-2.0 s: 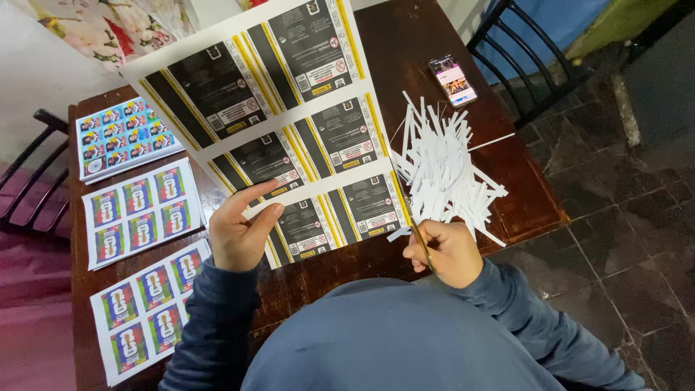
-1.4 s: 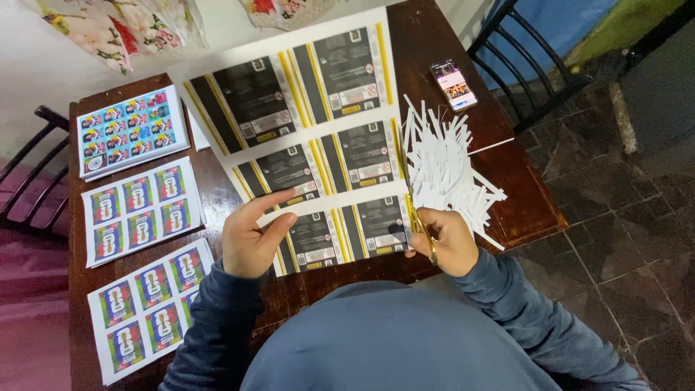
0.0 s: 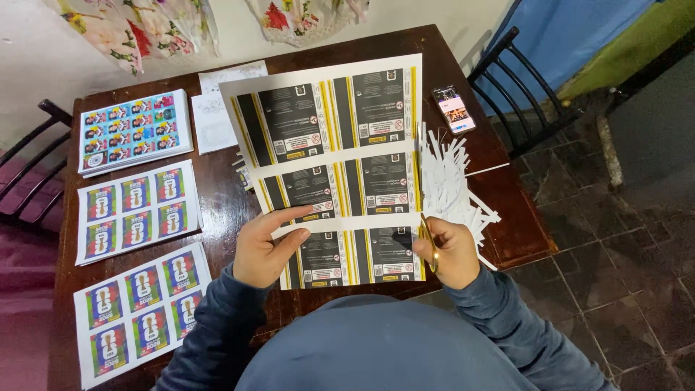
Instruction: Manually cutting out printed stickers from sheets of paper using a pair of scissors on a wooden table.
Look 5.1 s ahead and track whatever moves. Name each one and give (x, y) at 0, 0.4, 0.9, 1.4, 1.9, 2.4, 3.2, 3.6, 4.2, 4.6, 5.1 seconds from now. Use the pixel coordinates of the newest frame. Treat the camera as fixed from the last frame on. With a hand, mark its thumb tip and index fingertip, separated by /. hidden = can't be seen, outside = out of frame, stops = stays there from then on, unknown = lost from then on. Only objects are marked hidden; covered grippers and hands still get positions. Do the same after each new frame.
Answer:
black and yellow printed sticker sheets: (335, 179) (334, 179) (335, 182) (340, 185) (346, 189) (371, 195) (404, 189) (379, 183) (329, 217) (309, 208) (294, 183)
gold-handled scissors: (422, 220) (423, 220) (423, 218) (427, 207) (429, 210) (447, 196) (459, 193) (465, 161) (382, 145) (392, 129) (419, 140)
left hand: (306, 232)/(309, 211) (307, 234)/(311, 211) (309, 236)/(312, 214) (314, 239)/(319, 217) (318, 242)/(323, 219) (340, 236)/(347, 217) (373, 213)/(381, 199) (342, 202)/(354, 188) (256, 215)/(260, 206) (261, 250)/(261, 239) (250, 228)/(244, 206)
right hand: (414, 243)/(408, 231) (411, 245)/(415, 245) (413, 242)/(412, 240) (415, 227)/(415, 230) (417, 230)/(422, 236) (437, 216)/(430, 218) (448, 203)/(447, 211) (444, 190)/(462, 192) (384, 188)/(403, 183) (383, 176)/(382, 167) (411, 174)/(409, 177)

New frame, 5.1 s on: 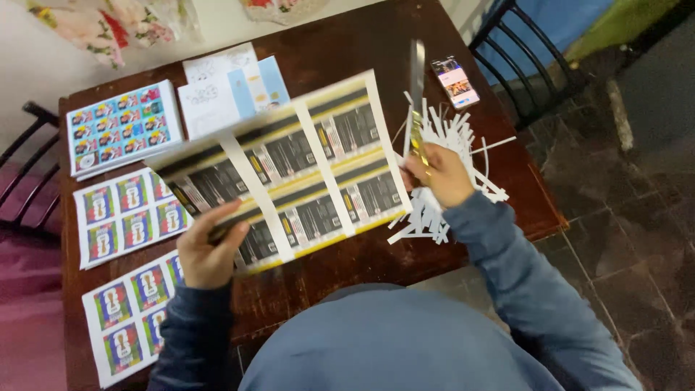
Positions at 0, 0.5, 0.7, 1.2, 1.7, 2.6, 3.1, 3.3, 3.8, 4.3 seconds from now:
black and yellow printed sticker sheets: (288, 179) (248, 159) stops
gold-handled scissors: (416, 125) (406, 222) (401, 221) stops
left hand: (245, 228)/(237, 206) (207, 219)/(192, 198) (205, 219)/(190, 197) (205, 220)/(191, 198) (205, 220)/(190, 198) (203, 220)/(188, 199) stops
right hand: (409, 162)/(407, 165) (421, 269)/(413, 264) (419, 270)/(410, 268) (420, 268)/(408, 265) (420, 269)/(410, 267) (420, 268)/(407, 265) (421, 269)/(409, 268) (421, 271)/(410, 267) (419, 271)/(412, 270) (407, 269)/(414, 270)

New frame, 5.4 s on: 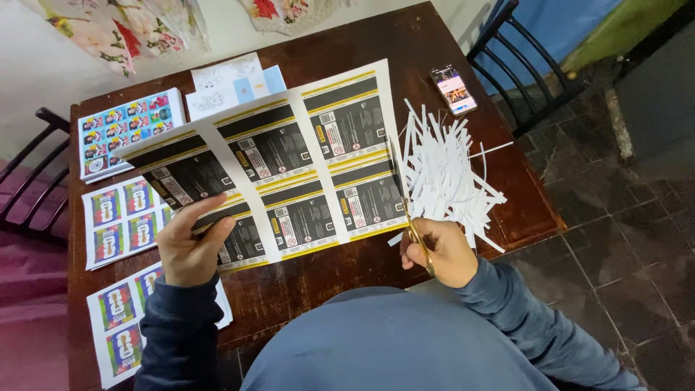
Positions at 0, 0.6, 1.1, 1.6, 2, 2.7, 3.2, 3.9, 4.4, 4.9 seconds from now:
black and yellow printed sticker sheets: (280, 174) (278, 174) (283, 181) (298, 197) (300, 196) (328, 199) (373, 193) (330, 211) (310, 194) (295, 170)
gold-handled scissors: (409, 219) (408, 220) (409, 216) (410, 203) (413, 207) (432, 204) (450, 199) (357, 146) (356, 127) (381, 102)
left hand: (231, 222)/(220, 199) (230, 224)/(220, 203) (236, 228)/(227, 205) (246, 237)/(241, 215) (247, 237)/(242, 215) (276, 226)/(275, 204) (331, 210)/(334, 192) (284, 213)/(299, 198) (220, 212)/(226, 202) (285, 223)/(284, 205)
right hand: (409, 250)/(405, 251) (404, 252)/(408, 253) (411, 250)/(400, 244) (409, 236)/(399, 223) (405, 237)/(404, 235) (423, 230)/(420, 230) (441, 217)/(439, 224) (364, 184)/(371, 160) (354, 181)/(372, 177) (361, 155)/(358, 138)

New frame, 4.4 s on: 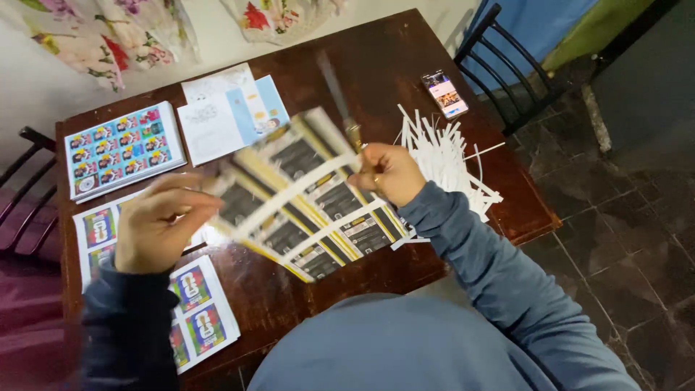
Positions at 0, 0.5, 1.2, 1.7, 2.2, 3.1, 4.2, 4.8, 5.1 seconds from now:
black and yellow printed sticker sheets: (307, 199) (293, 175) (228, 136) (230, 137) (230, 136) (224, 134) (239, 139) (257, 152) (257, 152)
gold-handled scissors: (352, 130) (378, 106) (376, 211) (376, 213) (376, 213) (379, 212) (379, 216) (386, 220) (386, 221)
left hand: (218, 219)/(223, 209) (284, 228)/(283, 210) (226, 195)/(212, 172) (229, 196)/(213, 172) (229, 195)/(214, 173) (227, 196)/(213, 174) (244, 208)/(232, 186) (258, 219)/(249, 198) (259, 219)/(250, 198)
right hand: (351, 184)/(369, 180) (359, 158)/(355, 142) (390, 259)/(386, 251) (393, 261)/(387, 254) (394, 262)/(388, 254) (390, 261)/(396, 264) (388, 261)/(392, 264) (387, 257)/(391, 260) (386, 256)/(390, 258)

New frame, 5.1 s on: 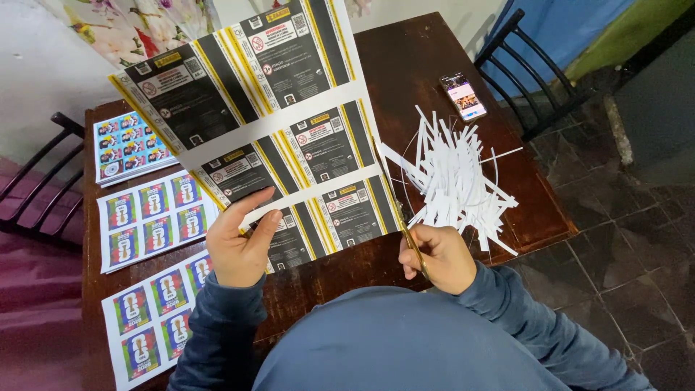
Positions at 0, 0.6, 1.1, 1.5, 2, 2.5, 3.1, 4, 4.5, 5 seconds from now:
black and yellow printed sticker sheets: (279, 147) (290, 158) (303, 169) (306, 170) (319, 179) (321, 180) (329, 183) (340, 187) (346, 189) (383, 193)
gold-handled scissors: (402, 220) (401, 215) (406, 208) (407, 213) (413, 213) (415, 214) (421, 211) (430, 207) (432, 204) (462, 204)
left hand: (277, 212)/(270, 191) (282, 219)/(276, 197) (293, 227)/(289, 207) (296, 227)/(292, 207) (304, 234)/(303, 212) (308, 234)/(307, 213) (313, 236)/(314, 216) (322, 239)/(322, 219) (325, 238)/(327, 218) (354, 235)/(358, 217)
right hand: (400, 255)/(404, 258) (399, 248)/(402, 252) (399, 243)/(395, 242) (398, 242)/(401, 245) (405, 241)/(401, 237) (406, 239)/(408, 240) (410, 236)/(406, 231) (416, 228)/(418, 228) (418, 228)/(421, 229) (447, 221)/(443, 224)

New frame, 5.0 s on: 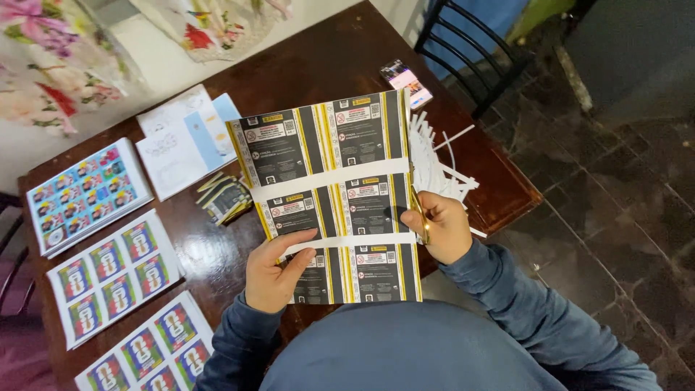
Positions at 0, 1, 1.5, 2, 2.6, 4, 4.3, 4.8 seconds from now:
black and yellow printed sticker sheets: (331, 202) (263, 188) (136, 193) (140, 190) (150, 193) (130, 190) (130, 192) (151, 200)
gold-handled scissors: (414, 193) (401, 171) (332, 259) (277, 258) (276, 263) (289, 255) (286, 265) (275, 274)
left hand: (311, 251)/(311, 233) (267, 234)/(262, 219) (171, 238)/(143, 223) (169, 248)/(118, 224) (177, 251)/(126, 226) (179, 258)/(131, 236) (180, 263)/(132, 241) (194, 279)/(155, 257)
right hand: (402, 214)/(401, 216) (398, 196)/(405, 205) (355, 294)/(360, 284) (301, 300)/(309, 295) (302, 307)/(311, 300) (314, 303)/(331, 300) (310, 314)/(331, 310) (299, 325)/(312, 315)

